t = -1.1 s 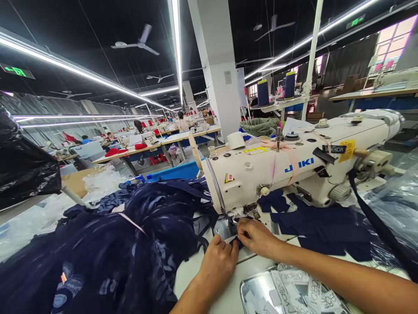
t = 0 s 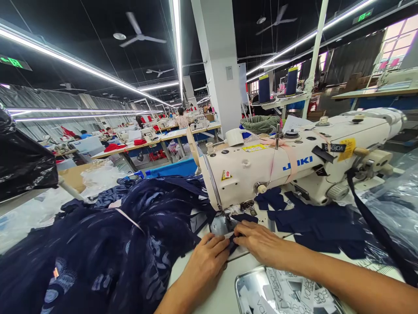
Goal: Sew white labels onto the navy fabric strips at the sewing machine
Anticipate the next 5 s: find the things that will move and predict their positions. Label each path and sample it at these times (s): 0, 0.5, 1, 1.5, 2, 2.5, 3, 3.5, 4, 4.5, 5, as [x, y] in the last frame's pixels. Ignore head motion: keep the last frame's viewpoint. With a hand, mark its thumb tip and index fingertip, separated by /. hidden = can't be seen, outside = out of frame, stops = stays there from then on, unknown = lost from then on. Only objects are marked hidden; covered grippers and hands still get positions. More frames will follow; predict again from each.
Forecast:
navy garment strap: [231, 245] [230, 234] [228, 226] [227, 224] [226, 224] [216, 231] [222, 223] [223, 223] [215, 230] [218, 226] [221, 222]
small navy fabric tab: [234, 238] [231, 226] [228, 221] [228, 220] [227, 219] [227, 227] [230, 223] [230, 222] [226, 228] [228, 226] [229, 222]
left hand: [224, 257]/[235, 256] [229, 248]/[239, 249] [229, 239]/[241, 234] [230, 235]/[240, 232] [230, 232]/[237, 227] [205, 231]/[217, 227] [228, 230]/[230, 233] [232, 236]/[231, 243] [212, 244]/[220, 236] [218, 243]/[224, 234] [220, 243]/[232, 230]
right hand: [248, 244]/[237, 249] [245, 238]/[237, 238] [246, 229]/[234, 228] [246, 227]/[231, 224] [244, 224]/[233, 222] [242, 234]/[237, 232] [241, 231]/[232, 232] [241, 232]/[236, 235] [242, 233]/[237, 237] [243, 232]/[236, 235] [242, 232]/[234, 232]

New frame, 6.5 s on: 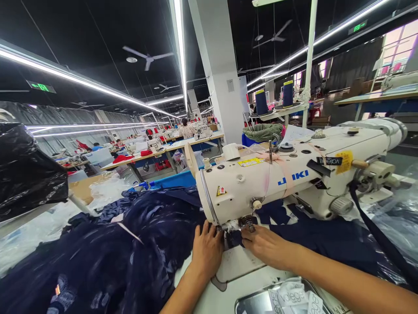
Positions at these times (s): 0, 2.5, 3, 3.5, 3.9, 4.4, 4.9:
tied bundle of navy garments: [127, 250] [103, 280] [121, 248] stops
navy garment strap: hidden hidden [230, 269] [245, 273] [237, 271] [236, 286] [241, 288]
white printed label: hidden hidden hidden [265, 265] [278, 271] [242, 278] [241, 270]
right hand: [251, 246]/[247, 249] [169, 268]/[177, 256] [225, 258]/[221, 254] [284, 281]/[275, 275] [276, 256]/[280, 264] [245, 263]/[246, 268] [244, 270]/[244, 271]

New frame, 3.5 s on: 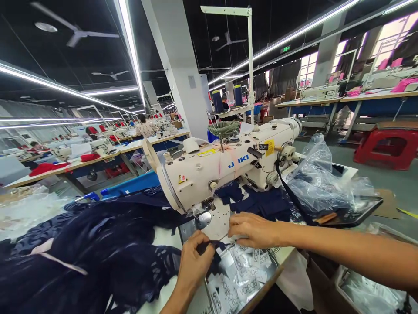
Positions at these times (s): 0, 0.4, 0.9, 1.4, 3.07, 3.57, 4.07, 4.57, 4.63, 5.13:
navy garment strap: [209, 246] [203, 248] [201, 257] [204, 257] [182, 230] [200, 239] [199, 239] [198, 240] [197, 240] [199, 236]
white printed label: [225, 236] [232, 235] [205, 249] [204, 243] hidden hidden hidden hidden hidden hidden
small navy fabric tab: hidden hidden hidden hidden [224, 196] [216, 205] [208, 222] [205, 222] [204, 224] [200, 229]
left hand: [212, 243]/[209, 255] [207, 244]/[206, 249] [202, 246]/[205, 257] [206, 249]/[206, 254] [183, 243]/[191, 241] [199, 243]/[200, 250] [197, 242]/[198, 251] [194, 244]/[197, 247] [193, 244]/[197, 245] [195, 243]/[200, 240]
right hand: [239, 243]/[233, 241] [230, 225]/[234, 230] [207, 236]/[209, 240] [206, 241]/[207, 243] [227, 194]/[226, 190] [218, 206]/[217, 210] [217, 235]/[217, 233] [208, 228]/[207, 231] [206, 228]/[206, 232] [205, 230]/[206, 235]

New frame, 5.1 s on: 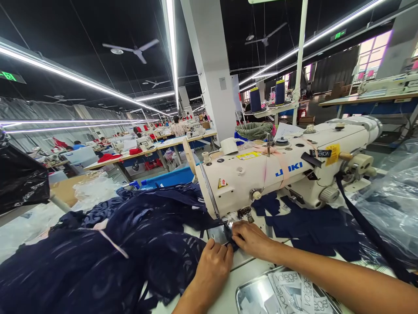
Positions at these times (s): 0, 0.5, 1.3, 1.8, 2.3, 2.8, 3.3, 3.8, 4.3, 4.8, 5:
navy garment strap: [231, 244] [231, 245] [231, 239] [231, 238] [229, 233] [228, 234] [221, 232] [225, 230] [221, 231] stops
left hand: [227, 251]/[231, 248] [229, 251]/[230, 256] [230, 255]/[237, 256] [229, 252]/[237, 254] [229, 248]/[238, 248] [228, 252]/[234, 247] [216, 240]/[223, 230] [228, 237]/[229, 243] [224, 246]/[232, 241] [222, 249]/[231, 240] [220, 250]/[230, 240]
right hand: [235, 238]/[236, 244] [238, 249]/[233, 252] [244, 235]/[234, 238] [244, 232]/[232, 235] [244, 229]/[229, 234] [241, 228]/[231, 230] [240, 241]/[232, 241] stops

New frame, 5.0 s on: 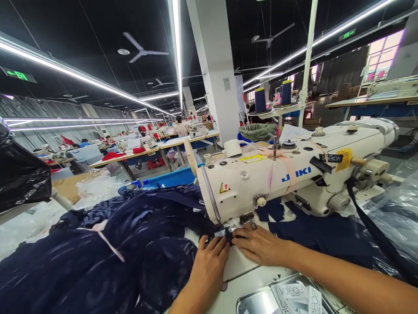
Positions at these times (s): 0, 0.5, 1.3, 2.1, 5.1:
tied bundle of navy garments: [110, 254] [110, 254] [110, 254] [110, 254] outside
small navy fabric tab: [229, 236] [231, 239] [235, 236] [233, 237] [245, 245]
left hand: [221, 256]/[231, 246] [215, 250]/[228, 238] [217, 237]/[222, 230] [219, 237]/[222, 231] outside
right hand: [242, 248]/[234, 248] [241, 249]/[232, 239] [255, 245]/[247, 246] [250, 247]/[246, 250] outside

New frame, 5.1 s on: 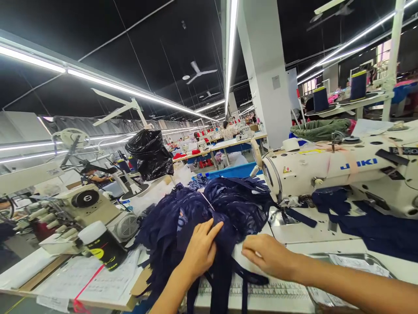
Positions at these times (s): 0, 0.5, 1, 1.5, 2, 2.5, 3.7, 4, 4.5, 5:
tied bundle of navy garments: [206, 222] [205, 222] [205, 224] [204, 223] [203, 222] [204, 217] [202, 220] [203, 217] [195, 211] [204, 216]
left hand: [209, 244]/[224, 225] [255, 270]/[258, 268] [207, 245]/[219, 226] [182, 265]/[193, 264] [216, 259]/[219, 261] [210, 241]/[212, 234] [226, 288]/[235, 284] [203, 261]/[204, 258] [164, 239]/[160, 243] [192, 247]/[189, 258]
right hand: [243, 251]/[248, 262] [225, 235]/[225, 233] [238, 231]/[239, 233] [248, 232]/[245, 231] [238, 254]/[232, 242] [224, 237]/[230, 239] [222, 189]/[230, 205] [234, 174]/[241, 189] [238, 168]/[244, 177] [241, 170]/[246, 180]

